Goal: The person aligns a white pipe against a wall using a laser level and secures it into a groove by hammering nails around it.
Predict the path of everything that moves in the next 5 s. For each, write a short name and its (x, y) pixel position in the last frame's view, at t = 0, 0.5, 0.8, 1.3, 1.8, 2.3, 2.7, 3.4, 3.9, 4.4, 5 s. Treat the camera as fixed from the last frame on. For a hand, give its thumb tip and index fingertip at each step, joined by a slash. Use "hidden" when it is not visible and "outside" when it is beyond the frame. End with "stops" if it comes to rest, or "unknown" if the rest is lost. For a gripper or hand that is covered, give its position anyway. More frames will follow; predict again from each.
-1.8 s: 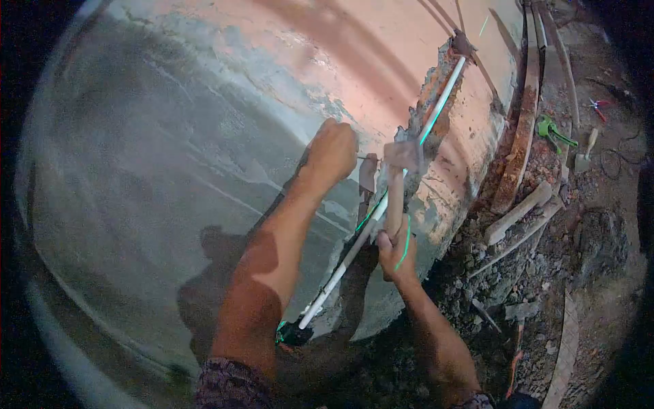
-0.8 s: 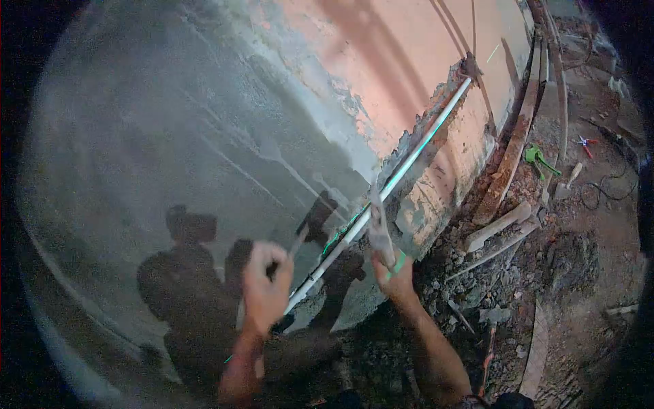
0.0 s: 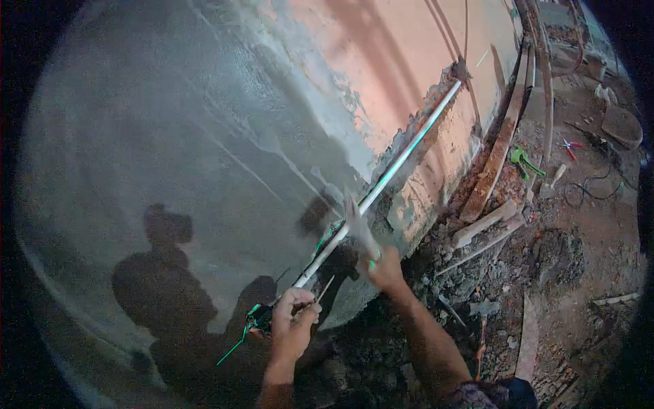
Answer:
wooden-handled hatchet hammer: (363, 233) (364, 225) (395, 231) (416, 193) (376, 194) (448, 301) (454, 313) (471, 316) (471, 305) (457, 240) (455, 225)
thin metal nail: (325, 289) (321, 288) (309, 283) (307, 280) (310, 275) (357, 270) (369, 269) (387, 266) hidden hidden (408, 184)
left hand: (319, 310)/(313, 303) (316, 303)/(311, 294) (306, 301)/(301, 291) (302, 301)/(298, 286) (309, 294)/(309, 280) (367, 277)/(373, 278) (377, 279)/(380, 282) (399, 274)/(400, 277) (403, 254)/(402, 253) (386, 252)/(394, 252) (414, 191)/(415, 194)
right hand: (366, 262)/(373, 256) (370, 256)/(380, 252) (386, 270)/(392, 257) (398, 237)/(415, 221) (389, 235)/(398, 216) (434, 328)/(443, 325) (440, 334)/(442, 335) (454, 332)/(455, 334) (458, 326)/(463, 329) (444, 274)/(455, 273) (443, 252)/(449, 243)

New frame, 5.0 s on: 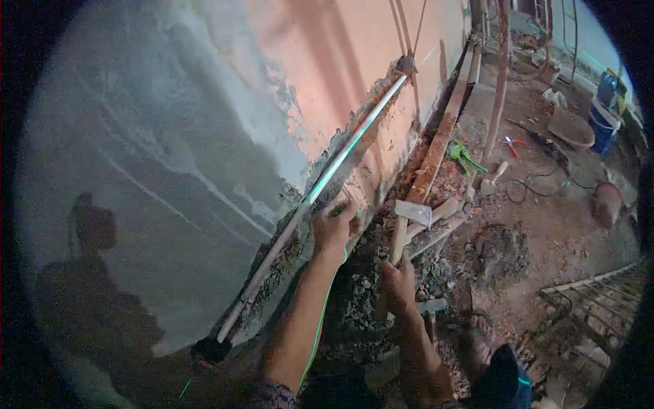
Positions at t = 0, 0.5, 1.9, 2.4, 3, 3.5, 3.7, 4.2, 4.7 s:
wooden-handled hatchet hammer: (401, 235) (419, 249) (411, 257) (396, 237) (383, 231) (339, 225) (365, 228) (365, 224) (337, 212)
thin metal nail: (348, 195) (351, 177) (320, 202) (320, 200) (318, 195) (318, 193) (318, 192) (318, 192) hidden
left hand: (356, 204)/(357, 206) (362, 180)/(359, 180) (329, 205)/(328, 205) (325, 204)/(326, 203) (326, 196)/(332, 197) (319, 195)/(324, 198) (324, 192)/(326, 195) (318, 192)/(321, 197) (316, 192)/(316, 196)
right hand: (389, 264)/(394, 253) (408, 269)/(410, 266) (400, 277)/(405, 270) (376, 268)/(394, 252) (362, 257)/(373, 246) (344, 263)/(351, 243) (344, 259)/(359, 238) (344, 252)/(359, 235) (347, 251)/(356, 238)

